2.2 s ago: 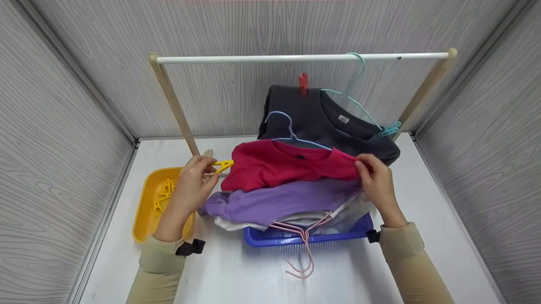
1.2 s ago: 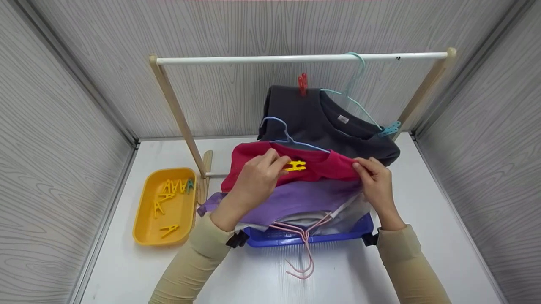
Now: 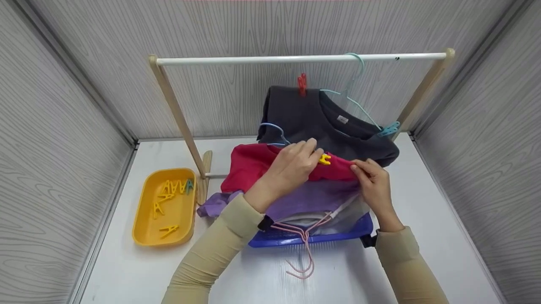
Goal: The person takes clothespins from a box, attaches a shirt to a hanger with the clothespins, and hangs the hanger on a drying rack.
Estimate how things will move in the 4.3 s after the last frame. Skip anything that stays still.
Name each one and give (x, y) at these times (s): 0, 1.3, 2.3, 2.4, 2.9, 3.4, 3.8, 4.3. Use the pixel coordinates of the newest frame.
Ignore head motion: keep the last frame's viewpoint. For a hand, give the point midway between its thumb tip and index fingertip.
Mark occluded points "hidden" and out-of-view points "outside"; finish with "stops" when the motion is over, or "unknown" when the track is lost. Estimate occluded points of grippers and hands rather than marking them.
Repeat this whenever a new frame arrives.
red shirt on a blue hanger: (264, 162) (268, 166) (268, 165) (268, 165) (268, 165) (265, 165) (308, 171) (292, 167)
yellow clothespin: (325, 159) hidden (332, 161) (332, 162) (336, 161) (335, 158) (339, 155) (345, 153)
left hand: (315, 151) (333, 150) (331, 152) (329, 151) (336, 154) (325, 155) (300, 165) (252, 168)

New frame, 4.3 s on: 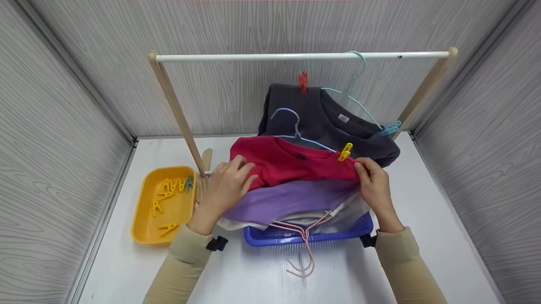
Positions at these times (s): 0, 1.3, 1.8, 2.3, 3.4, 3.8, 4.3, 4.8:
yellow clothespin: (346, 152) (363, 139) (364, 140) stops
yellow clothespin: (181, 185) (181, 185) hidden hidden hidden hidden (171, 187) (165, 179)
left hand: (252, 167) (176, 192) unknown
right hand: (351, 159) (368, 144) (367, 145) stops

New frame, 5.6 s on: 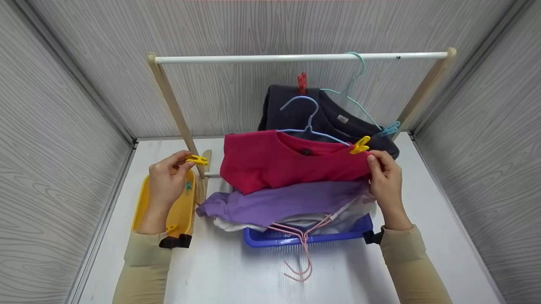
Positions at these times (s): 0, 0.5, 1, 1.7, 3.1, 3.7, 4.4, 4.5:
yellow clothespin: (198, 160) (209, 157) (222, 147) (239, 136) (250, 139) (250, 138) (253, 127) (255, 123)
left hand: (190, 154) (203, 150) (214, 140) (231, 128) (247, 132) (231, 141) (229, 132) (230, 130)

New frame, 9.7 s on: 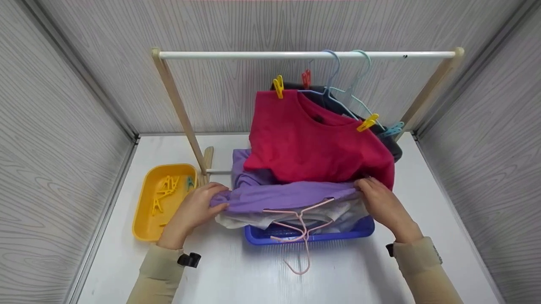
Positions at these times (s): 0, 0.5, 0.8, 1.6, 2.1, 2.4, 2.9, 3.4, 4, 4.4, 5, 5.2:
purple shirt on a pink hanger: (289, 197) (289, 191) (291, 187) (305, 158) (311, 154) (315, 148) (309, 157) (305, 165) stops
yellow clothespin: (156, 205) (156, 205) (156, 205) (156, 205) hidden hidden hidden hidden hidden hidden hidden (167, 194)
left hand: (226, 193) (216, 189) (211, 188) (201, 186) (186, 181) (177, 183) (168, 194) (171, 201) (172, 207) (170, 211) (169, 201) (168, 195)
right hand: (352, 186) (350, 183) (353, 172) (388, 143) (400, 134) (406, 130) (396, 141) (387, 148) (382, 149) stops

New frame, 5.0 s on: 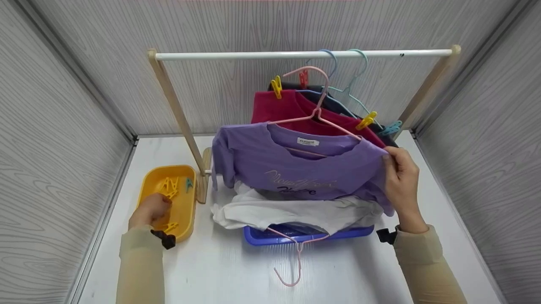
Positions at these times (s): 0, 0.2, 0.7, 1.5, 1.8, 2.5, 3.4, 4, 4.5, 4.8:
purple shirt on a pink hanger: (301, 169) (301, 169) (299, 169) (293, 171) (292, 174) (291, 177) (302, 184) (306, 185) (312, 185) (316, 184)
yellow clothespin: hidden (166, 195) (171, 185) (173, 163) (194, 160) (258, 167) (312, 169) (317, 165) (323, 163) (326, 163)
left hand: (168, 202) (167, 196) (168, 181) (172, 161) (190, 161) (249, 167) (301, 163) (305, 155) (312, 152) (318, 152)
right hand: (380, 149) (379, 149) (376, 150) (365, 152) (360, 155) (350, 160) (344, 163) stops

